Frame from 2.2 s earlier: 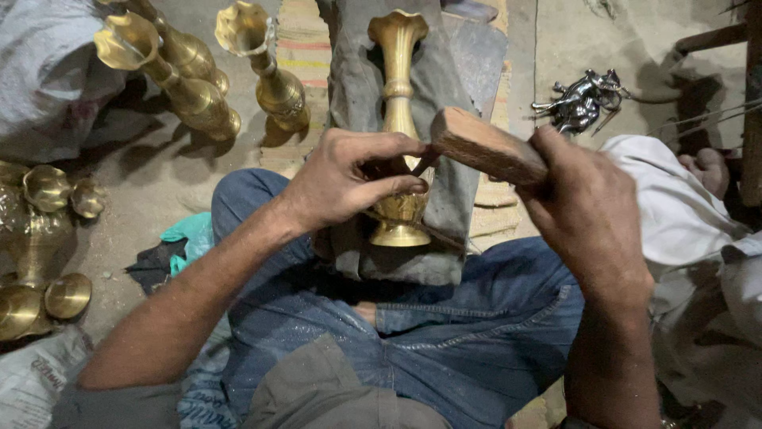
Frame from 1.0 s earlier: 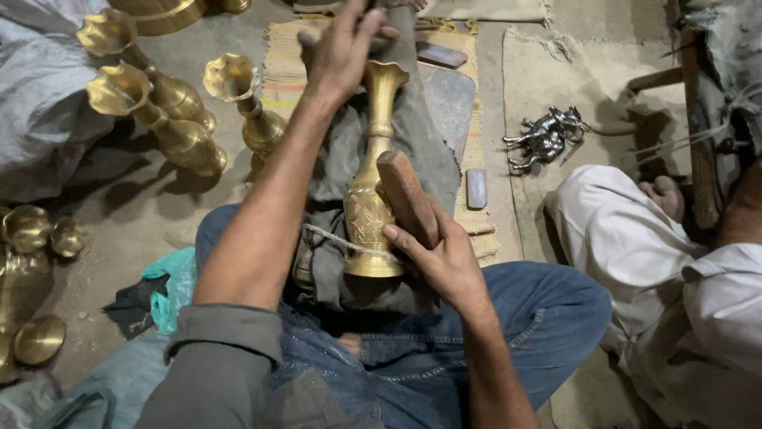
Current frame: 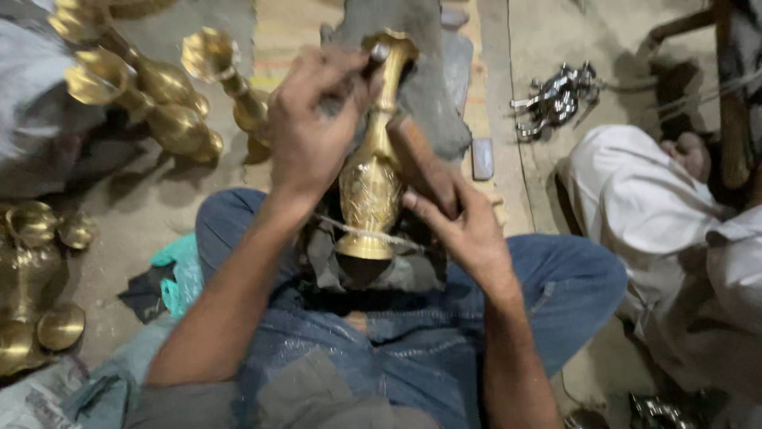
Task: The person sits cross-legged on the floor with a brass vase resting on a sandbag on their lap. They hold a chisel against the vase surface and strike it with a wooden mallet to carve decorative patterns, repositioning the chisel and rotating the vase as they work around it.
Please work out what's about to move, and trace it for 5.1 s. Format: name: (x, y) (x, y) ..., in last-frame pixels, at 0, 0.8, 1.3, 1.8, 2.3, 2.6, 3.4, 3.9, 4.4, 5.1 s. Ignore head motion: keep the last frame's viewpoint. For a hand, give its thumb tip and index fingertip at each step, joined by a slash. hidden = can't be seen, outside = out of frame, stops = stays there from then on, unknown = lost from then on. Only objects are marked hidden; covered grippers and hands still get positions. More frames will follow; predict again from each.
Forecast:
small metal chisel: (373, 62) (407, 172) (411, 167) (410, 167) (407, 166) (405, 167) (397, 161) (392, 162) (391, 161) (385, 165)
wooden block mallet: (423, 167) (473, 158) (511, 151) (483, 154) (479, 156) (502, 130) (480, 143) (491, 113) (469, 132) (482, 131)
left hand: (377, 80)/(370, 58) (409, 200)/(411, 159) (410, 199)/(412, 159) (411, 195)/(411, 155) (407, 194)/(407, 154) (406, 196)/(405, 156) (401, 188)/(402, 148) (394, 190)/(393, 150) (393, 189)/(392, 144) (388, 188)/(386, 145)
right hand: (408, 200)/(423, 170) (479, 190)/(489, 153) (485, 178)/(507, 154) (491, 181)/(511, 157) (499, 183)/(517, 156) (496, 177)/(515, 154) (496, 164)/(514, 149) (497, 159)/(510, 142) (494, 153)/(510, 134) (494, 140)/(511, 118)

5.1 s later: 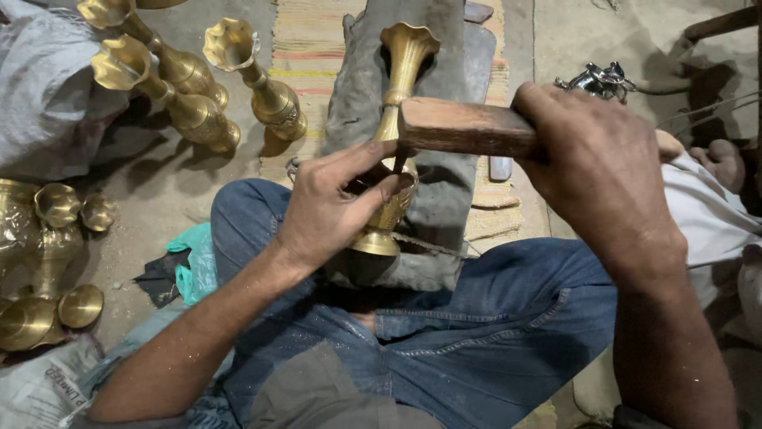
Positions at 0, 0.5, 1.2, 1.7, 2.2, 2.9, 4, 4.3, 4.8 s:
small metal chisel: (399, 162) (396, 160) (390, 167) (386, 163) (385, 166) (383, 174) (379, 177) (380, 179) (381, 191)
wooden block mallet: (500, 131) (491, 100) (501, 129) (491, 119) (488, 119) (493, 138) (486, 141) (486, 128) (504, 161)
left hand: (401, 185)/(401, 141) (398, 185)/(397, 145) (393, 185)/(391, 145) (391, 185)/(384, 147) (389, 187)/(384, 150) (394, 188)/(385, 150) (386, 188)/(376, 154) (378, 199)/(374, 163) (387, 214)/(386, 180)
right hand: (512, 140)/(530, 119) (507, 137)/(526, 120) (505, 133)/(526, 115) (513, 129)/(524, 110) (509, 131)/(523, 105) (510, 137)/(521, 116) (501, 139)/(514, 123) (504, 139)/(518, 125) (522, 165)/(531, 137)

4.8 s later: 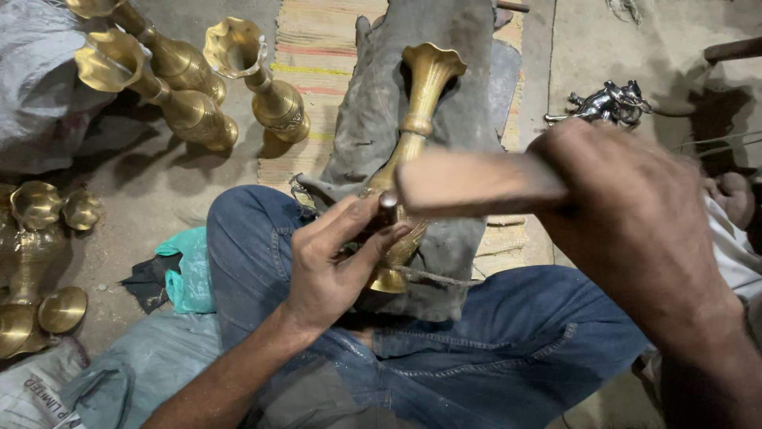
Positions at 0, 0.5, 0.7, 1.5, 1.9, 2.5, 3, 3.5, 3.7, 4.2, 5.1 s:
small metal chisel: (388, 209) (387, 213) (384, 225) (380, 214) (380, 220) (374, 229) (374, 230) (376, 226) (376, 225) (413, 216) (406, 208)
wooden block mallet: (518, 185) (507, 172) (506, 185) (498, 169) (498, 180) (493, 188) (495, 187) (495, 186) (496, 183) (493, 174) (507, 207)
left hand: (393, 233)/(394, 198) (393, 234)/(393, 199) (393, 231)/(393, 199) (391, 233)/(390, 198) (394, 237)/(391, 205) (393, 238)/(390, 206) (389, 235)/(389, 208) (388, 236)/(388, 209) (386, 240)/(388, 208) (404, 244)/(405, 210) (407, 228)/(409, 184)
right hand: (536, 190)/(548, 163) (533, 184)/(542, 169) (528, 186)/(531, 160) (517, 181)/(537, 167) (523, 186)/(534, 166) (516, 187)/(532, 161) (526, 177)/(537, 166) (522, 180)/(525, 159) (526, 175)/(535, 159) (504, 186)/(514, 158) (523, 217)/(535, 195)

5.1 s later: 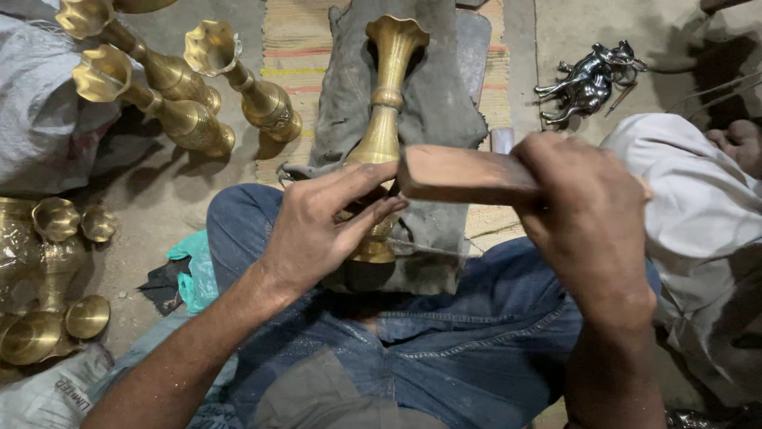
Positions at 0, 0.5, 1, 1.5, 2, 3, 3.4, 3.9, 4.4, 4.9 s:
small metal chisel: (394, 189) (366, 173) (314, 158) (383, 137) (379, 145) (389, 153) stops
wooden block mallet: (494, 178) (489, 169) (503, 137) (474, 149) (427, 72) (461, 64) (458, 66) (425, 121) (435, 101) (437, 94)
left hand: (398, 210)/(395, 165) (377, 197)/(376, 161) (339, 171)/(327, 138) (393, 160)/(381, 122) (390, 164)/(376, 141) (401, 174)/(381, 147) (404, 173)/(383, 145) (405, 175)/(385, 151) (397, 176)/(380, 161) (394, 174)/(378, 142)
right hand: (512, 186)/(520, 162) (513, 187)/(527, 158) (479, 165)/(501, 151) (461, 176)/(480, 157) (449, 119)/(450, 69) (468, 122)/(460, 95) (457, 133)/(469, 103) (464, 139)/(455, 91) (467, 133)/(464, 92) (478, 121)/(477, 91)

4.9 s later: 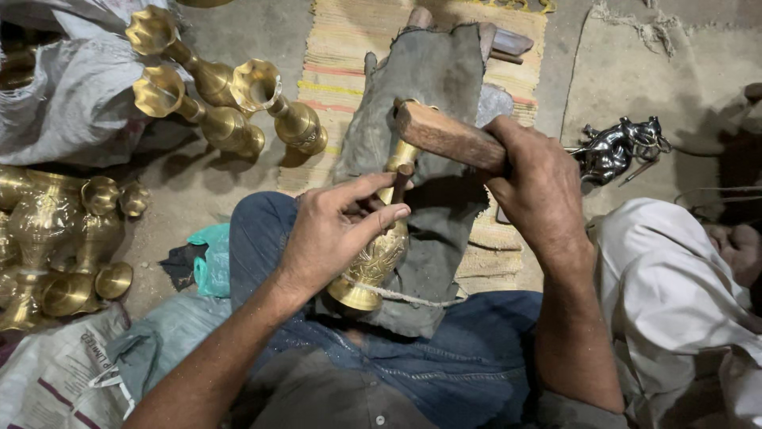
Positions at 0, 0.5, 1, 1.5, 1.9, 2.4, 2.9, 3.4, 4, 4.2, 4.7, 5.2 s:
engraved brass vase: (386, 197) (386, 197) (386, 197) (386, 197) (386, 197) (367, 218) (360, 226) (372, 218) stops
small metal chisel: (399, 188) (400, 183) (401, 182) (403, 181) (414, 181) (383, 134) (374, 140) (409, 247) (420, 237) (423, 249) (430, 252) (429, 258)
wooden block mallet: (457, 138) (484, 121) (452, 152) (454, 136) (469, 162) (443, 202) (428, 204) (465, 227) (480, 241) (522, 256) (537, 278) (475, 284)
left hand: (401, 212)/(392, 177) (402, 208)/(393, 174) (403, 212)/(394, 178) (406, 210)/(397, 176) (412, 196)/(407, 171) (404, 134)/(402, 102) (390, 135)/(391, 111) (404, 263)/(416, 236) (409, 259)/(430, 232) (408, 261)/(438, 237) (417, 266)/(438, 246) (397, 260)/(437, 250)
right hand: (492, 171)/(495, 144) (488, 178)/(492, 138) (475, 186)/(482, 154) (476, 175)/(482, 145) (479, 202)/(500, 170) (413, 232)/(432, 202) (397, 236)/(435, 222) (448, 260)/(477, 238) (480, 246)/(501, 230) (490, 232)/(511, 227) (501, 228)/(522, 241) (491, 235)/(502, 248)

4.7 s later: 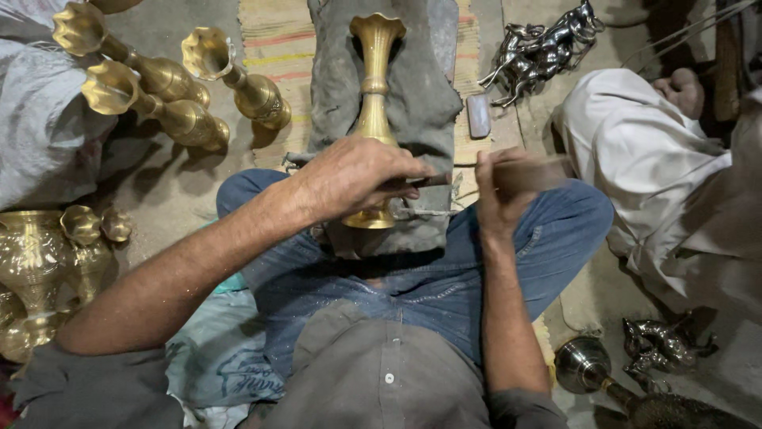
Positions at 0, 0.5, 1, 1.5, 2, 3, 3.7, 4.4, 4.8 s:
small metal chisel: (423, 181) (423, 189) (419, 185) (419, 190) (417, 195) (395, 173) (398, 181) (405, 129) (415, 138)
wooden block mallet: (524, 174) (471, 200) (527, 190) (516, 193) (471, 198) (517, 176) (471, 169) (460, 141) (477, 140)
left hand: (415, 198)/(428, 174) (394, 202)/(428, 178) (406, 200)/(426, 173) (399, 203)/(427, 179) (395, 205)/(427, 186) (395, 200)/(406, 168) (394, 201)/(405, 170) (406, 149)/(412, 123) (408, 162)/(422, 131)
right hand: (480, 141)/(502, 145) (472, 151)/(486, 158) (488, 148)/(502, 158) (480, 154)/(495, 157) (478, 160)/(484, 165) (499, 151)/(516, 158) (477, 176)/(494, 155) (456, 156)/(467, 129) (468, 156)/(482, 143)

